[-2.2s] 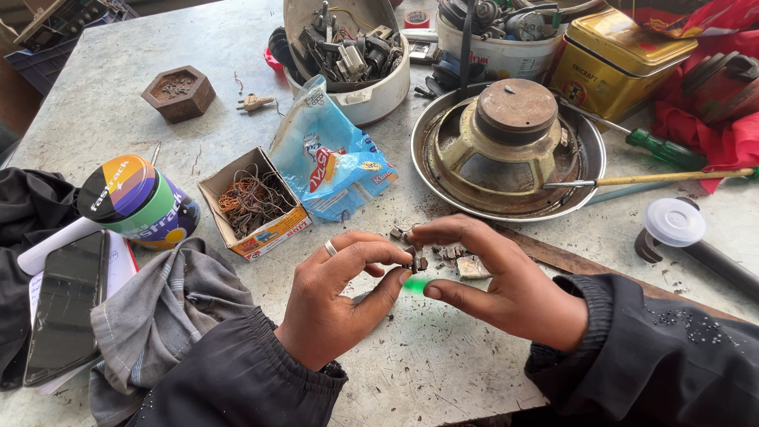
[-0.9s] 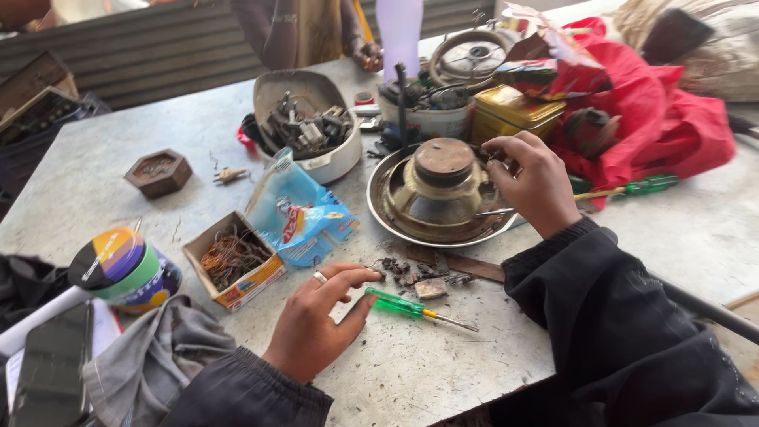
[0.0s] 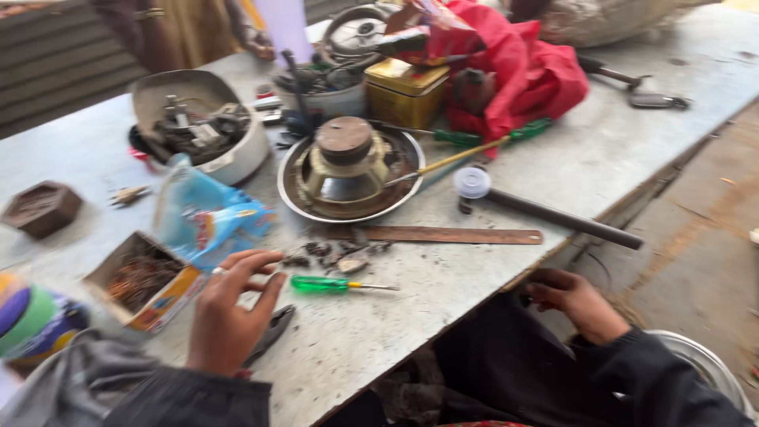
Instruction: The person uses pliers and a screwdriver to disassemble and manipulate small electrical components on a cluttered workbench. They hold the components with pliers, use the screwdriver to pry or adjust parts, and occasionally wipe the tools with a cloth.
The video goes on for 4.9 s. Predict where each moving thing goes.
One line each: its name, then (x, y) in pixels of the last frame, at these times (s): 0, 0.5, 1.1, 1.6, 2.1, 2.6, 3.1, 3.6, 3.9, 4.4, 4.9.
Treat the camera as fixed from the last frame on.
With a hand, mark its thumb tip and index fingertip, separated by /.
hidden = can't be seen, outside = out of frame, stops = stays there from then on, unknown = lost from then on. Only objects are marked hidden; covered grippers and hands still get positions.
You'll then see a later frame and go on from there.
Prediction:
small dark electrical component: hidden hidden hidden hidden (569, 310) (332, 280) (312, 281) (313, 282) (311, 282) (317, 283) (315, 299)
left hand: (281, 279)/(278, 256) (286, 277)/(284, 253) (283, 280)/(281, 256) (286, 279)/(284, 254) (285, 284)/(284, 260) (295, 293)/(293, 265) (301, 292)/(299, 270) (303, 292)/(298, 272) (303, 291)/(299, 279) (306, 294)/(303, 287) (305, 293)/(304, 294)
right hand: (535, 289)/(527, 278) (534, 281)/(525, 275) (543, 275)/(532, 269) (530, 278)/(523, 278) (568, 297)/(562, 293) (344, 278)/(327, 272) (331, 280)/(318, 273) (327, 279)/(319, 292) (326, 275)/(320, 294) (327, 264)/(320, 289) (327, 289)/(318, 302)

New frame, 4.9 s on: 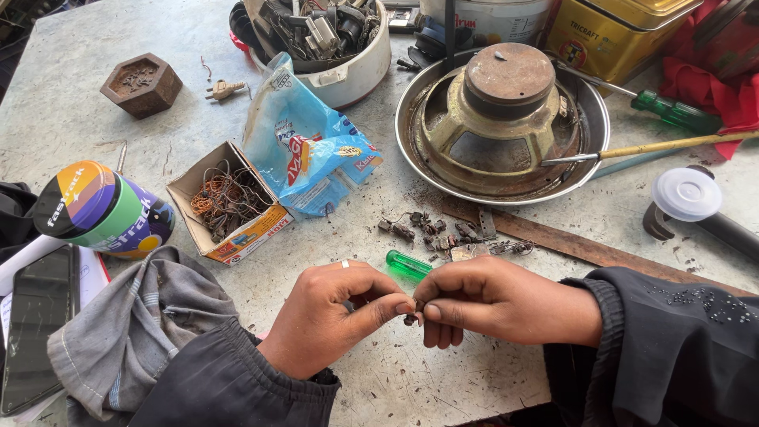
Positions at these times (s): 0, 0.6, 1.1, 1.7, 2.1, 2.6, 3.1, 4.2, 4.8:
small green-handled screwdriver with yellow collar: (413, 267) (413, 267) (413, 267) (434, 276) (455, 217) (479, 207) (448, 220) (436, 257) (440, 255)
small dark electrical component: (414, 316) (415, 315) (414, 295) (393, 270) (386, 262) (362, 242) (338, 228) (350, 243) (348, 243)
left hand: (404, 307)/(400, 303) (408, 310)/(414, 286) (408, 313)/(408, 289) (390, 285)/(395, 259) (381, 276)/(389, 250) (349, 247)/(365, 235) (330, 234)/(343, 215) (344, 251)/(355, 232) (342, 241)/(353, 231)
right hand: (433, 310)/(414, 315) (429, 305)/(423, 312) (438, 282)/(424, 287) (428, 306)/(419, 262) (478, 242)/(450, 164) (497, 216)/(485, 189) (471, 237)/(447, 211) (451, 264)/(419, 260) (443, 283)/(420, 245)

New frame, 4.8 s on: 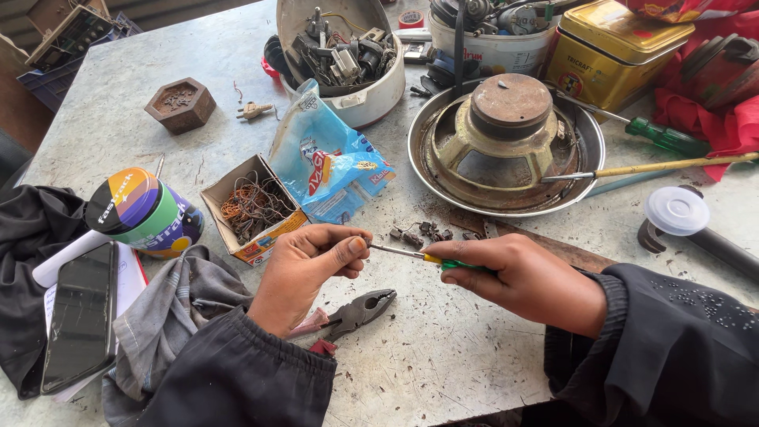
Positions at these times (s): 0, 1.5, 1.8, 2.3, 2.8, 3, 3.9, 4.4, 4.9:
small green-handled screwdriver with yellow collar: (446, 263) (462, 234) (456, 247) (440, 272) (443, 269) (449, 271) (447, 288) (454, 287) (454, 287)
small dark electrical component: (362, 246) (387, 269) stops
tiny metal terminal with wire stub: hidden hidden hidden (372, 241) (372, 240) (378, 249) (402, 267) (530, 114) (529, 111)
left hand: (355, 244)/(366, 237) (357, 256)/(393, 231) (372, 254)/(377, 240) (358, 247)/(371, 232) (360, 246)/(373, 236) (368, 257)/(377, 241) (389, 277)/(392, 240) (383, 264)/(381, 219) (377, 263)/(375, 223)
right hand: (447, 283)/(427, 249) (455, 254)/(450, 224) (446, 267)/(440, 235) (432, 291)/(407, 257) (438, 284)/(412, 264) (443, 287)/(420, 268) (424, 302)/(411, 263) (536, 121)/(538, 107) (534, 116)/(530, 97)

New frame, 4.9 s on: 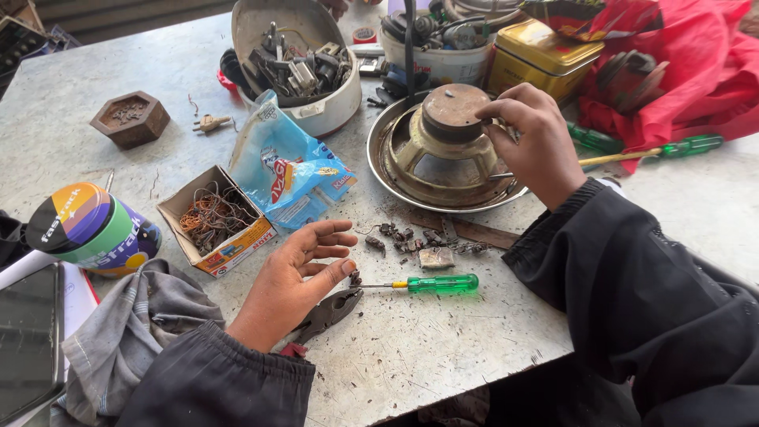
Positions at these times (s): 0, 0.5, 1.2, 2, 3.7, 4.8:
pliers with red-pink handles: (323, 317) (323, 317) (323, 317) (323, 317) (323, 317) (231, 338)
tiny metal terminal with wire stub: (483, 121) (699, 357) hidden hidden outside outside
left hand: (351, 264)/(347, 227) (332, 257)/(331, 223) (332, 251)/(328, 224) (333, 249)/(329, 221) outside/(370, 424) (218, 398)/(204, 406)
right hand: (487, 126)/(483, 109) (719, 357)/(697, 338) (632, 334)/(621, 322) (622, 328)/(614, 319) outside/(660, 407) outside

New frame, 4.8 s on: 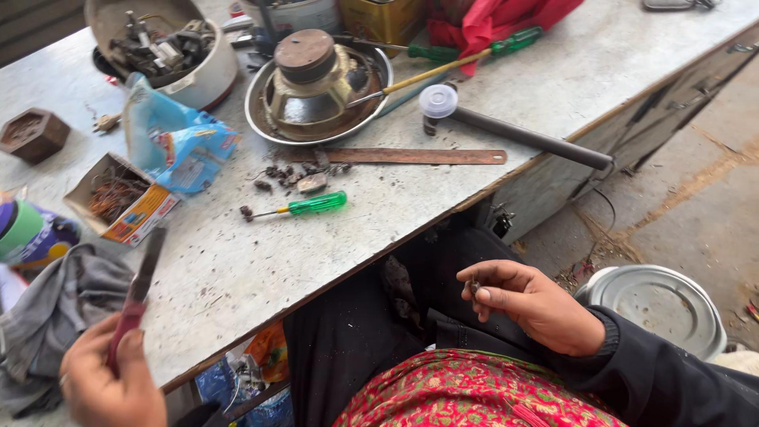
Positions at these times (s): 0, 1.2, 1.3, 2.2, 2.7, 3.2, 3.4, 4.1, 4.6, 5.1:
small green-handled screwdriver with yellow collar: (299, 208) (299, 208) (299, 208) (299, 208) (299, 208) (299, 208) (299, 208) (456, 248) (465, 273) (465, 268)
pliers with red-pink handles: (138, 291) (460, 333) (464, 337) (466, 353) (464, 353) (394, 318) (389, 319) (385, 303) (399, 309) (401, 313)
tiny metal terminal with wire stub: (472, 286) (491, 282) (491, 288) (504, 300) (498, 304) (378, 255) (376, 260) (382, 244) (399, 255) (402, 260)
left hand: (141, 341)/(133, 352) (410, 380)/(433, 390) (413, 381)/(435, 384) (436, 378)/(451, 372) (451, 383)/(465, 370) (402, 374)/(439, 373) (407, 364)/(437, 366) (405, 372)/(408, 352) (414, 369)/(419, 354) (419, 373)/(423, 357)
right hand: (482, 294)/(463, 280) (507, 284)/(495, 274) (505, 292)/(495, 283) (515, 306)/(496, 294) (512, 313)/(498, 293) (438, 270)/(430, 244) (355, 234)/(333, 218) (481, 266)/(452, 241) (482, 275)/(455, 265) (479, 275)/(452, 260)

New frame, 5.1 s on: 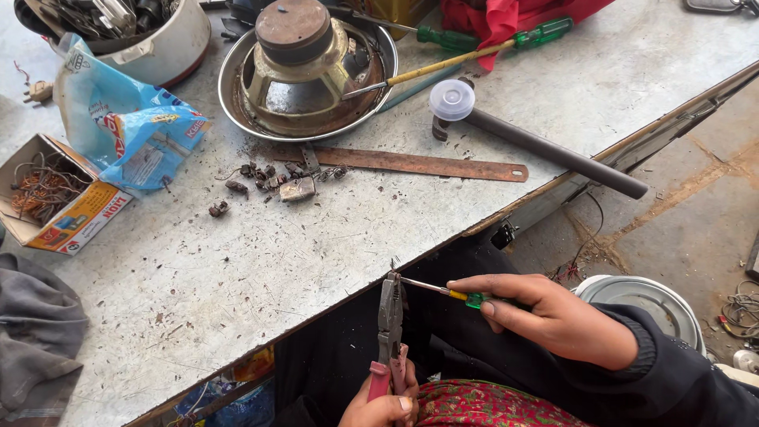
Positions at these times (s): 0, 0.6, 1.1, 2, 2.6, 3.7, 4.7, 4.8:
small green-handled screwdriver with yellow collar: (470, 299) (468, 289) (461, 279) (457, 281) (464, 275) (433, 268) (422, 259) (425, 259)
pliers with red-pink handles: (389, 332) (395, 335) (404, 334) (418, 327) (429, 328) (438, 332) stops
tiny metal terminal with wire stub: (393, 270) (399, 274) (413, 274) (425, 267) (436, 267) (444, 269) (451, 266) (450, 268)
left hand: (405, 402)/(409, 381) (411, 398)/(415, 384) (412, 406)/(420, 357) (428, 399)/(430, 346) (438, 397)/(438, 345) (448, 394)/(445, 344) (430, 341)/(446, 365) (430, 342)/(448, 365)
right hand: (485, 310)/(454, 287) (488, 299)/(457, 281) (477, 290)/(453, 273) (478, 295)/(454, 273) (488, 283)/(471, 270) (485, 292)/(451, 261) (490, 279)/(449, 248) (498, 278)/(450, 250)

